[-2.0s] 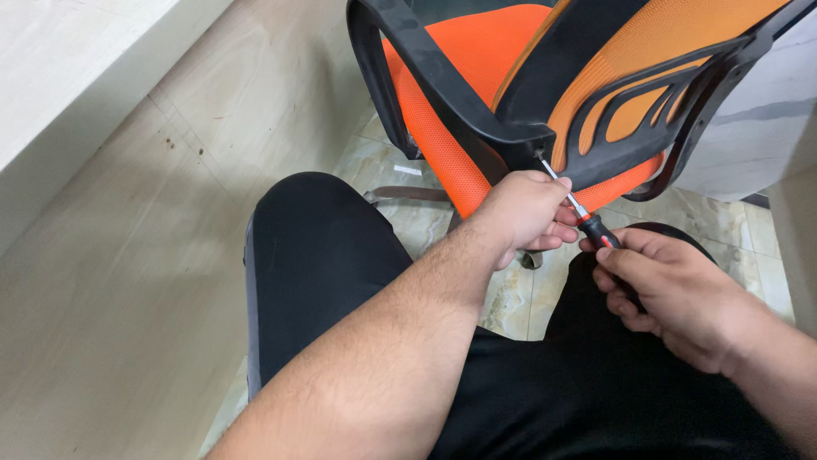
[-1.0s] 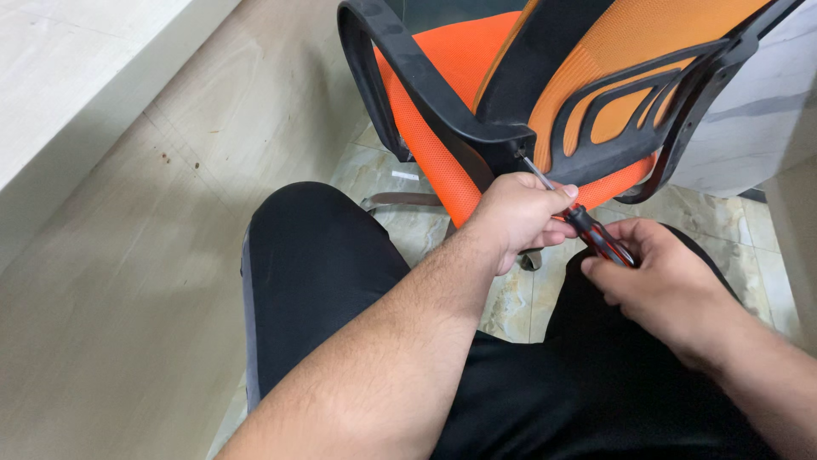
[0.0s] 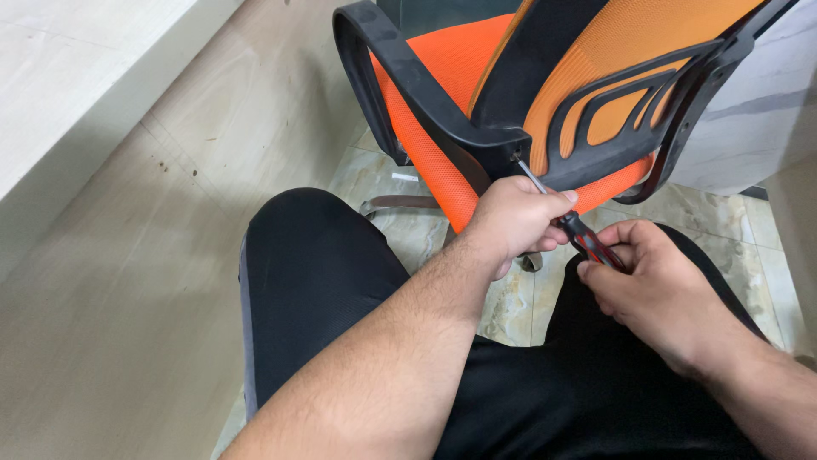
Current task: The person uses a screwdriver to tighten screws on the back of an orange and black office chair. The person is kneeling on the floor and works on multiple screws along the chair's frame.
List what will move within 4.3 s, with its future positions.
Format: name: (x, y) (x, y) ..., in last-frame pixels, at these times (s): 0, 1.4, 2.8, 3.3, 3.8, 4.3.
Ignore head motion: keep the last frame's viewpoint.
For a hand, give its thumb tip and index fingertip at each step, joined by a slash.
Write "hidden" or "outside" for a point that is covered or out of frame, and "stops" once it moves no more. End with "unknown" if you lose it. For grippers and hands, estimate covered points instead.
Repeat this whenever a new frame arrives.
left hand: (571, 195)/(565, 206) (584, 202)/(563, 206) (580, 215)/(573, 212) (578, 211)/(566, 213) (579, 209)/(572, 207) (577, 195)/(573, 200)
right hand: (580, 266)/(590, 247) (596, 246)/(580, 263) (597, 247)/(582, 259) (601, 255)/(586, 269) (598, 245)/(586, 252) (601, 236)/(580, 249)

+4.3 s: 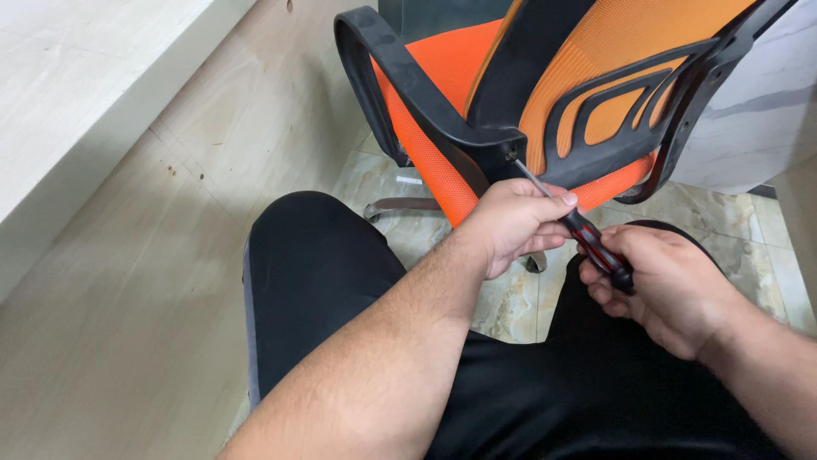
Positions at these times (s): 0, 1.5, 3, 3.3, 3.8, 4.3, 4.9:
black and red screwdriver: (574, 222) (577, 224) (583, 212) (605, 209) (614, 217) (657, 224) (701, 235)
orange and black office chair: (558, 103) (558, 103) (558, 100) (556, 100) (545, 104) (552, 116) (548, 127)
left hand: (577, 193)/(574, 198) (581, 199)/(563, 198) (519, 167)/(468, 171) (499, 161)/(461, 166) (490, 180)/(457, 150) (544, 221)/(520, 167) (529, 212)/(486, 160)
right hand: (602, 233)/(581, 247) (584, 255)/(588, 244) (612, 244)/(604, 239) (633, 242)/(626, 239) (641, 248)/(638, 248) (679, 253)/(674, 256) (717, 261)/(702, 250)

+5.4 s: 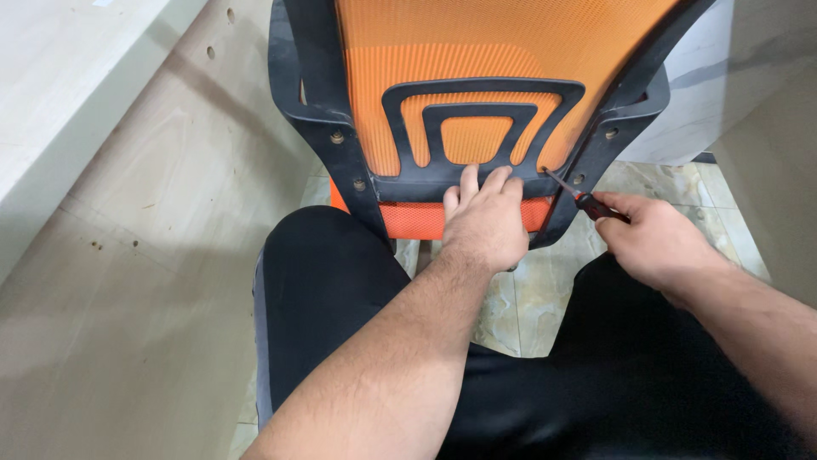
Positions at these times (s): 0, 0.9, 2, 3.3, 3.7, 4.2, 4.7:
black and red screwdriver: (590, 204) (586, 211) (634, 217) (634, 234) (632, 236) (628, 233) (621, 237)
orange and black office chair: (466, 124) (459, 128) (453, 134) (459, 136) stops
left hand: (506, 228)/(515, 181) (512, 232)/(504, 167) (578, 215)/(563, 194) (642, 216)/(638, 234) (646, 214)/(636, 239) (629, 214)/(634, 226) (641, 217)/(639, 229)
right hand: (600, 224)/(591, 201) (606, 233)/(592, 207) (660, 245)/(658, 219) (638, 244)/(632, 258) (639, 242)/(632, 258) (616, 254)/(635, 254) (612, 249)/(631, 246)

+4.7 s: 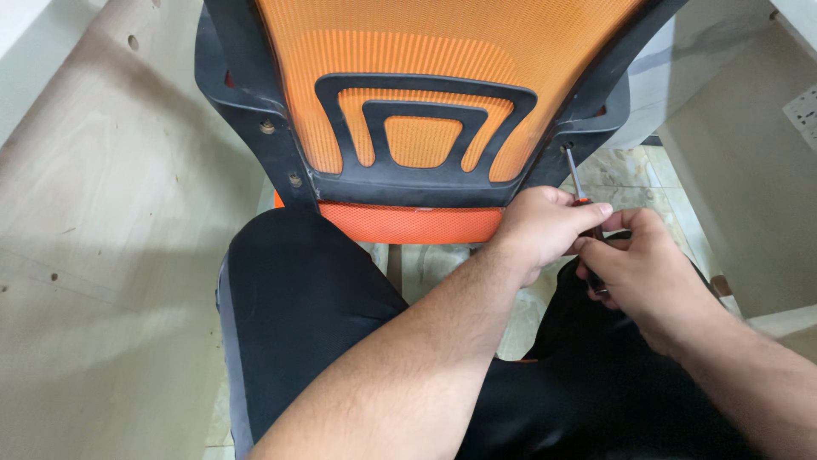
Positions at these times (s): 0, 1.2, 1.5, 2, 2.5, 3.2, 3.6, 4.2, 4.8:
black and red screwdriver: (590, 226) (592, 226) (588, 223) (590, 207) (600, 201) (605, 220) stops
left hand: (608, 205)/(607, 218) (592, 209)/(595, 219) (595, 200)/(600, 208) (496, 203)/(471, 164) (475, 213)/(442, 153) (608, 196)/(590, 226) (610, 195)/(598, 226) (612, 197)/(602, 215) (604, 202)/(606, 221)
right hand: (581, 240)/(600, 235) (596, 249)/(606, 239) (599, 222)/(581, 225) (601, 211)/(589, 220) (606, 217)/(600, 220) (613, 222)/(604, 211) (608, 236)/(616, 238) (593, 243)/(600, 239) (616, 225)/(602, 228)

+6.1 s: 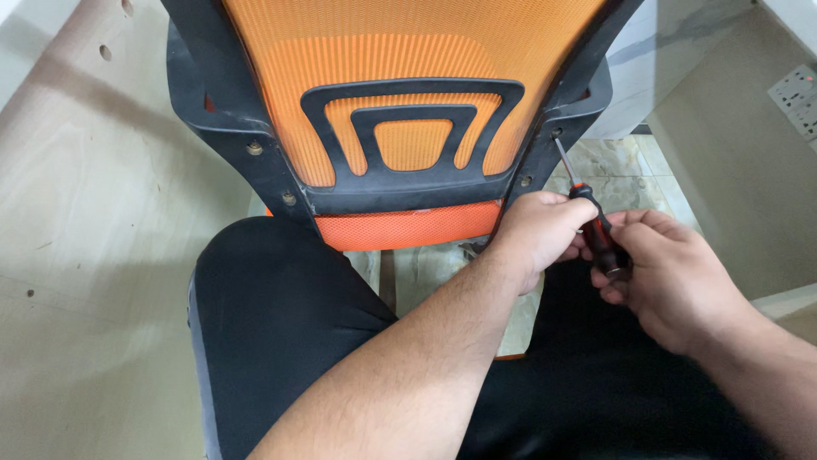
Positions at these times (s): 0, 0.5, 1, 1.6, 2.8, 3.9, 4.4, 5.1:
right hand: (615, 225)/(603, 225) (598, 238)/(605, 231) (594, 237)/(606, 225) (590, 231)/(600, 225) (597, 230)/(604, 221) (613, 221)/(603, 226) (616, 225)/(592, 233) (614, 236)/(615, 232)

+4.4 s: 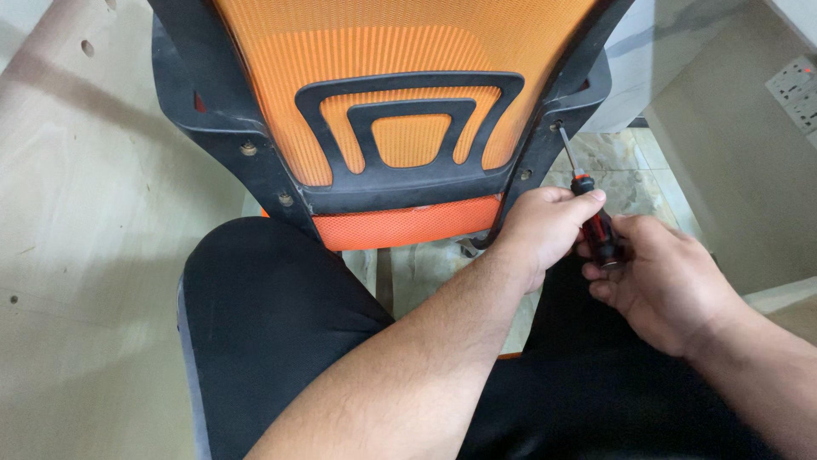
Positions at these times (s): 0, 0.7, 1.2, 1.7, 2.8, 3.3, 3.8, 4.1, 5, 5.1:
right hand: (617, 221)/(593, 230) (615, 232)/(616, 228) (602, 227)/(624, 211) (600, 225)/(609, 220) (618, 219)/(598, 225) (627, 221)/(606, 226) (625, 219)/(618, 220) (623, 212)/(598, 220) (630, 212)/(598, 219) (629, 222)/(621, 218)

